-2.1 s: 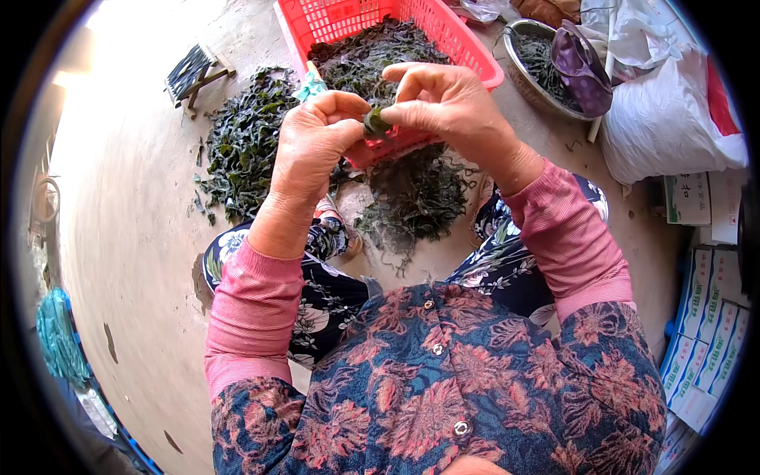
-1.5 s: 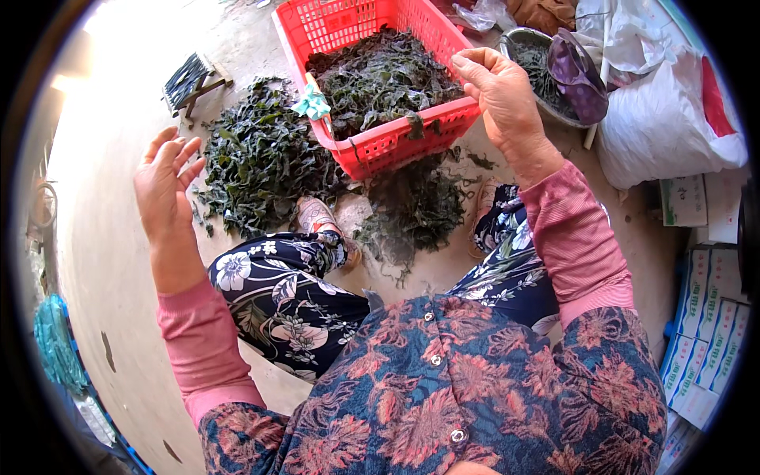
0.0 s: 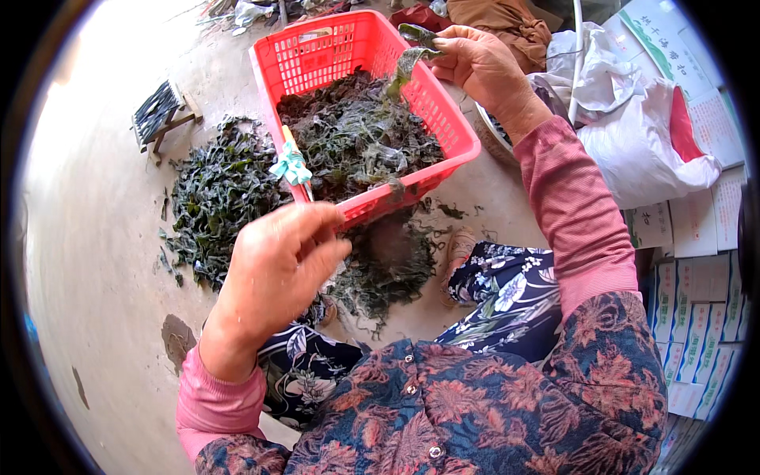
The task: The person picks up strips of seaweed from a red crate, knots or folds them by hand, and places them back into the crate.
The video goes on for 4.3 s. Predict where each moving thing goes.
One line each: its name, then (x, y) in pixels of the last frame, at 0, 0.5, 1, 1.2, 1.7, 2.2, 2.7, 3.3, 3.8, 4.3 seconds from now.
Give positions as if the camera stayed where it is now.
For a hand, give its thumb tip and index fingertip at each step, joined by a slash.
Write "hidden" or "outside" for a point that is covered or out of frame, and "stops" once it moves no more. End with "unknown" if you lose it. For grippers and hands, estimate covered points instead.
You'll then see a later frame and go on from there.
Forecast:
long dark green seaweed strip: (410, 59) (419, 143) (361, 199) (345, 196) (326, 191) (368, 216) (409, 208) (403, 208) (384, 226) (363, 223)
left hand: (340, 248)/(335, 220) (407, 189)/(414, 195) (373, 174)/(379, 166) (336, 163)/(344, 156) (273, 157)/(302, 155) (372, 208)/(377, 226) (402, 229)/(407, 218) (395, 238)/(397, 225) (374, 241)/(374, 244) (348, 233)/(354, 238)
right hand: (443, 39)/(436, 39) (440, 116)/(432, 112) (408, 147)/(372, 162) (374, 234)/(354, 212) (380, 219)/(383, 228) (385, 222)/(373, 182) (406, 179)/(408, 187) (415, 166)/(418, 171) (431, 238)/(395, 180) (443, 182)/(451, 192)

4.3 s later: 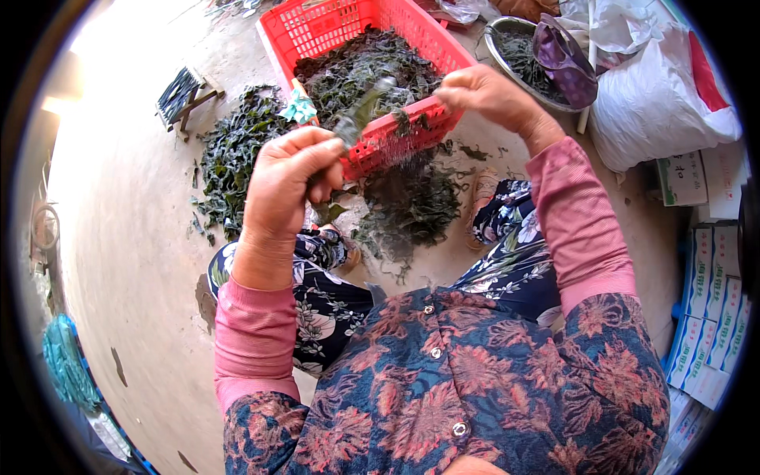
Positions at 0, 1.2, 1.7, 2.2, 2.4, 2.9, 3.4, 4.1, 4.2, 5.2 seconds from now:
long dark green seaweed strip: (348, 132) (327, 132) (328, 130) (326, 127) (331, 119) (355, 147) (378, 147) (374, 157) (373, 156) (370, 136)
left hand: (333, 141)/(340, 147) (306, 93)/(323, 89) (267, 104)/(280, 100) (248, 110)/(261, 106) (251, 108)/(267, 105) (322, 102)/(325, 108) (382, 170)/(368, 108) (349, 146)/(338, 123) (350, 149)/(341, 137) (345, 146)/(350, 125)
right hand: (436, 100)/(449, 112) (368, 207)/(355, 184) (395, 149)/(397, 159) (412, 126)/(389, 128) (432, 115)/(405, 111) (417, 112)/(402, 113) (382, 145)/(377, 126) (392, 166)/(387, 167) (392, 167)/(388, 167) (396, 136)/(412, 127)

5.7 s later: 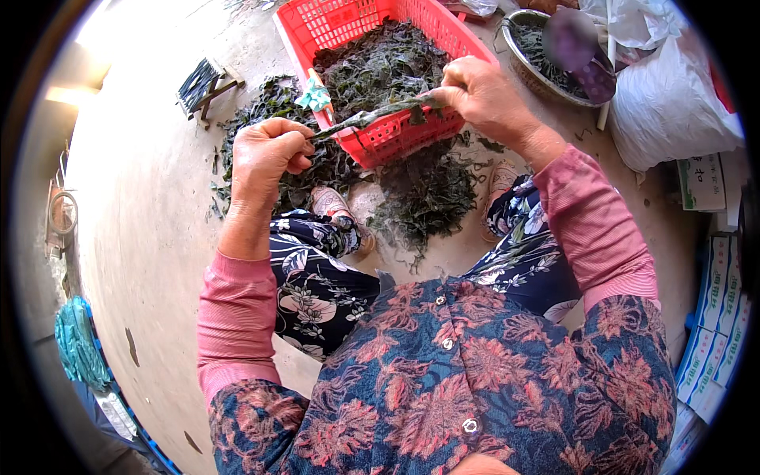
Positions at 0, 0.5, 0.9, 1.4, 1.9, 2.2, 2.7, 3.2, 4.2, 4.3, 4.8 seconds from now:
long dark green seaweed strip: (368, 118) (360, 128) (332, 101) (337, 133) (339, 130) (339, 139) (336, 121) (366, 131) hidden hidden hidden
left hand: (299, 138)/(309, 134) (344, 127)/(358, 108) (322, 118)/(326, 120) (318, 141)/(314, 142) (316, 139)/(317, 137) (317, 149)/(315, 149) (312, 132)/(313, 131) (259, 138)/(260, 141) (193, 117)/(191, 86) (209, 119)/(208, 90) (273, 91)/(270, 72)
right hand: (435, 92)/(451, 91) (369, 99)/(384, 97) (345, 97)/(363, 92) (360, 131)/(359, 129) (362, 127)/(364, 124) (364, 140)/(364, 139) (356, 122)/(359, 118) (373, 130)/(376, 135) (417, 61)/(423, 56) (416, 73)/(426, 67) outside

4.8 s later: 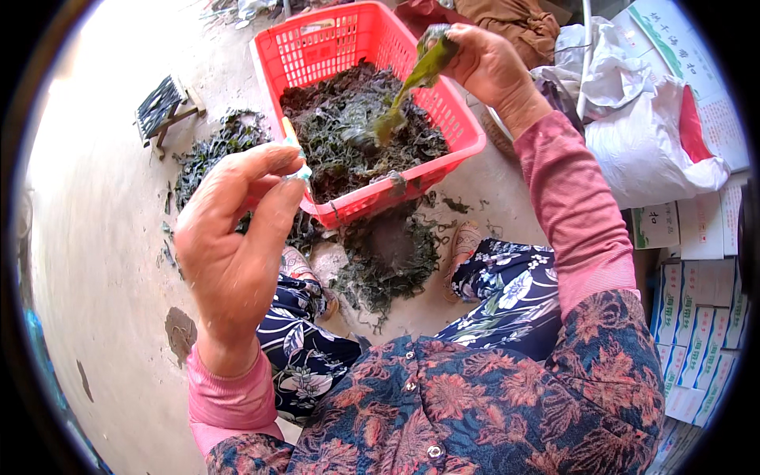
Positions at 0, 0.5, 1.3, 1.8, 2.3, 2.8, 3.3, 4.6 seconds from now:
long olive-green seaweed strip: (419, 74) (517, 85) (410, 180) (367, 171) (401, 188) (392, 202) (369, 206) (372, 196)
left hand: (286, 184)/(283, 156) (390, 127)/(379, 95) (408, 162)/(425, 156) (323, 112)/(339, 112) (376, 173)/(382, 177) (369, 204)/(375, 170) (360, 206)/(362, 204) (263, 175)/(274, 197)
right hand: (451, 33)/(438, 34) outside (439, 108)/(409, 98) (381, 221)/(368, 217) (421, 178)/(403, 170) (399, 202)/(401, 219) (370, 215)/(373, 208) (361, 186)/(357, 178)

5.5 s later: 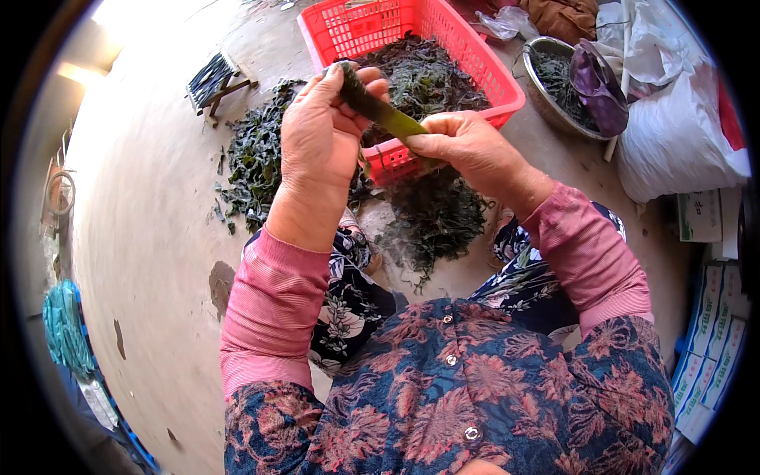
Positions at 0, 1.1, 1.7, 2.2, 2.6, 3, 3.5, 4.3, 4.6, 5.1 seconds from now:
long olive-green seaweed strip: (382, 114) (400, 124) (355, 129) (414, 177) (396, 105) (389, 129) (400, 125) (402, 131) (401, 130) (389, 130)
left hand: (333, 72)/(350, 68) (390, 122)/(394, 136) (302, 128)/(303, 128) (276, 159)/(270, 155) (369, 123)/(412, 158) (330, 102)/(357, 100) (400, 138)/(412, 142) (399, 141)/(396, 134) (401, 147)/(392, 126) (393, 142)/(381, 137)
right hand: (413, 137)/(410, 146) (402, 136)/(395, 138) (386, 129)/(394, 127) (384, 149)/(389, 148) (417, 88)/(403, 86) (435, 119)/(421, 114) (409, 123)/(407, 121) (404, 144)/(407, 155) (405, 143)/(410, 153) (395, 139)/(411, 153)

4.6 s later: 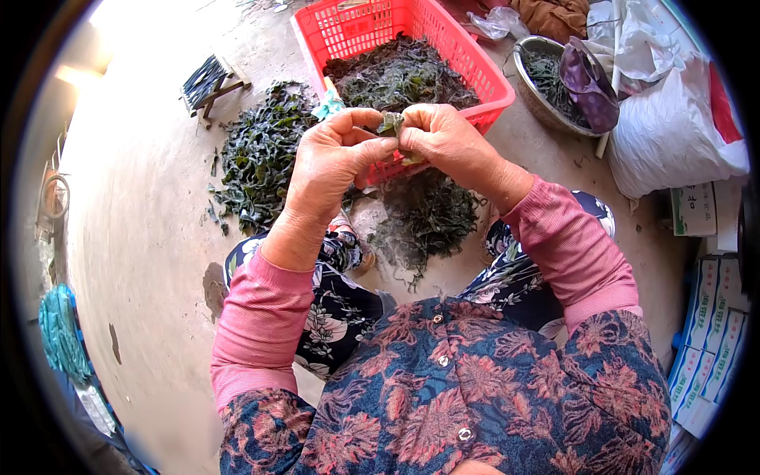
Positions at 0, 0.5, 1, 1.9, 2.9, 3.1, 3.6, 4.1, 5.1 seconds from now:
long olive-green seaweed strip: (391, 125) (378, 125) (381, 125) (388, 158) hidden hidden hidden hidden hidden
short green seaweed scrap: hidden hidden hidden hidden (445, 122) (464, 51) (415, 87) (367, 128) (396, 190)
left hand: (391, 141)/(382, 121) (383, 136)/(370, 132) (328, 114)/(323, 123) (273, 154)/(271, 151) (298, 161)/(298, 140) (279, 170)/(280, 151) (372, 139)/(342, 64) (350, 138)/(359, 129) (389, 207)/(390, 175)
right hand: (395, 137)/(399, 148) (385, 134)/(401, 148) (400, 112)/(417, 131) (402, 165)/(400, 159) (450, 106)/(448, 102) (482, 42)/(482, 41) (435, 59)/(431, 60) (384, 132)/(369, 80) (451, 184)/(449, 171)

